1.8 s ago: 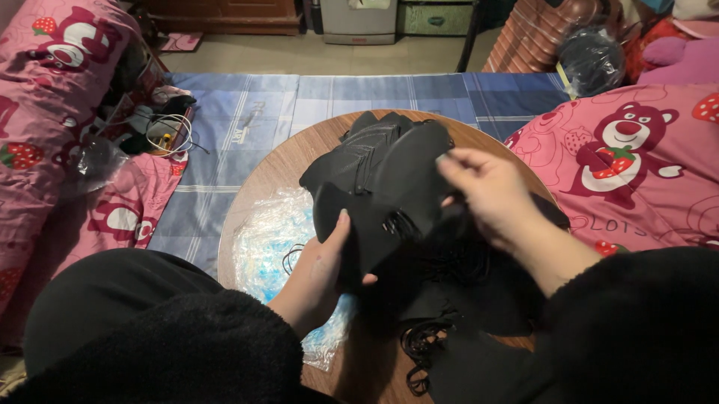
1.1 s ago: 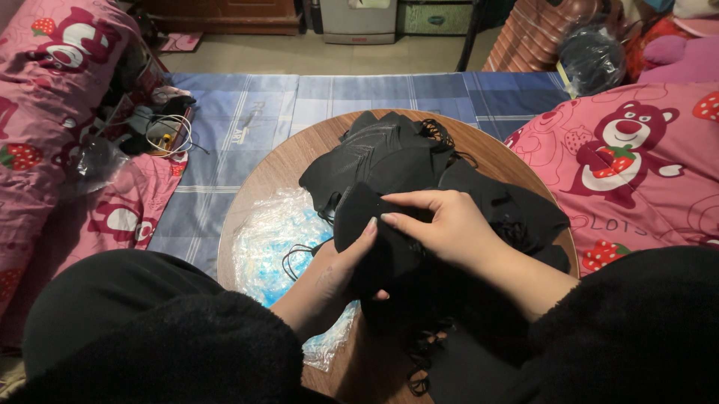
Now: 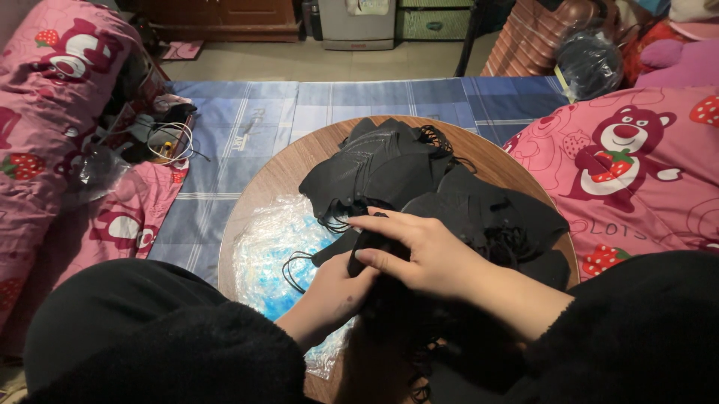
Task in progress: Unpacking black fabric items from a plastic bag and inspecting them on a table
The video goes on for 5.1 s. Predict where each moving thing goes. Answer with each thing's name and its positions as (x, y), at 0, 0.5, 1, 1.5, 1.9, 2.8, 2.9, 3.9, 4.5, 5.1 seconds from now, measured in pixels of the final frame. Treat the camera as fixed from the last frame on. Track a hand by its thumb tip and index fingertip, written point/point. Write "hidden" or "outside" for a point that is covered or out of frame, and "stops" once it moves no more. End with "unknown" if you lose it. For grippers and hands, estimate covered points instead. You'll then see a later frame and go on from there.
stack of black face masks: (376, 252) (349, 231) (347, 233) (350, 237) (347, 242) (368, 244) (368, 244) (377, 253) (357, 236) (357, 242)
black face mask: hidden hidden (426, 232) (441, 160) (385, 212) (374, 242) (374, 242) hidden hidden hidden
left hand: (385, 261)/(377, 286) (339, 205)/(349, 247) (334, 209)/(347, 244) (337, 206)/(351, 238) (348, 202)/(364, 238) (381, 227)/(383, 250) (379, 227)/(382, 252) (374, 270)/(373, 271) (347, 207)/(355, 243) (353, 207)/(355, 242)
right hand: (364, 255)/(352, 217) (409, 223)/(412, 204) (428, 250)/(446, 199) (452, 162)/(457, 169) (401, 214)/(398, 184) (393, 222)/(381, 204) (393, 223)/(381, 205) (362, 261)/(350, 223) (413, 225)/(415, 204) (448, 208)/(465, 192)

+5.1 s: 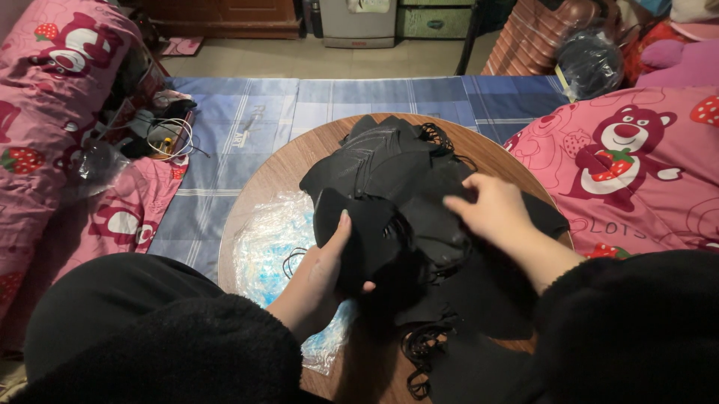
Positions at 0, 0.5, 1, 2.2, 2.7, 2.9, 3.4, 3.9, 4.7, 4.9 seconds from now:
stack of black face masks: (359, 238) (357, 242) (373, 242) (373, 241) (379, 248) (379, 249) (366, 237) (403, 237) stops
black face mask: (436, 219) (411, 185) (377, 236) hidden hidden hidden hidden hidden hidden hidden
black face mask with ear loops: hidden hidden hidden (334, 247) (334, 247) (334, 247) (334, 247) (334, 247) (334, 247) (347, 261)
clear plastic bag with blue print: (276, 265) (276, 265) (276, 265) (276, 265) (276, 265) (276, 265) (276, 265) (276, 265) (276, 265) (304, 282)
left hand: (356, 202)/(357, 238) (359, 201)/(365, 232) (374, 223)/(391, 247) (377, 238)/(388, 262) (379, 275)/(377, 274) (379, 265)/(376, 281) (377, 225)/(371, 263) (337, 226)/(334, 244) (304, 244)/(296, 257) (300, 240)/(289, 249)
right hand: (450, 205)/(467, 189) (433, 175)/(440, 167) (392, 223)/(386, 205) (394, 231)/(390, 214) (365, 256)/(355, 221) (367, 257)/(356, 205) (420, 251)/(410, 211) (415, 204)/(406, 215) (418, 203)/(412, 215) (418, 204)/(413, 216)

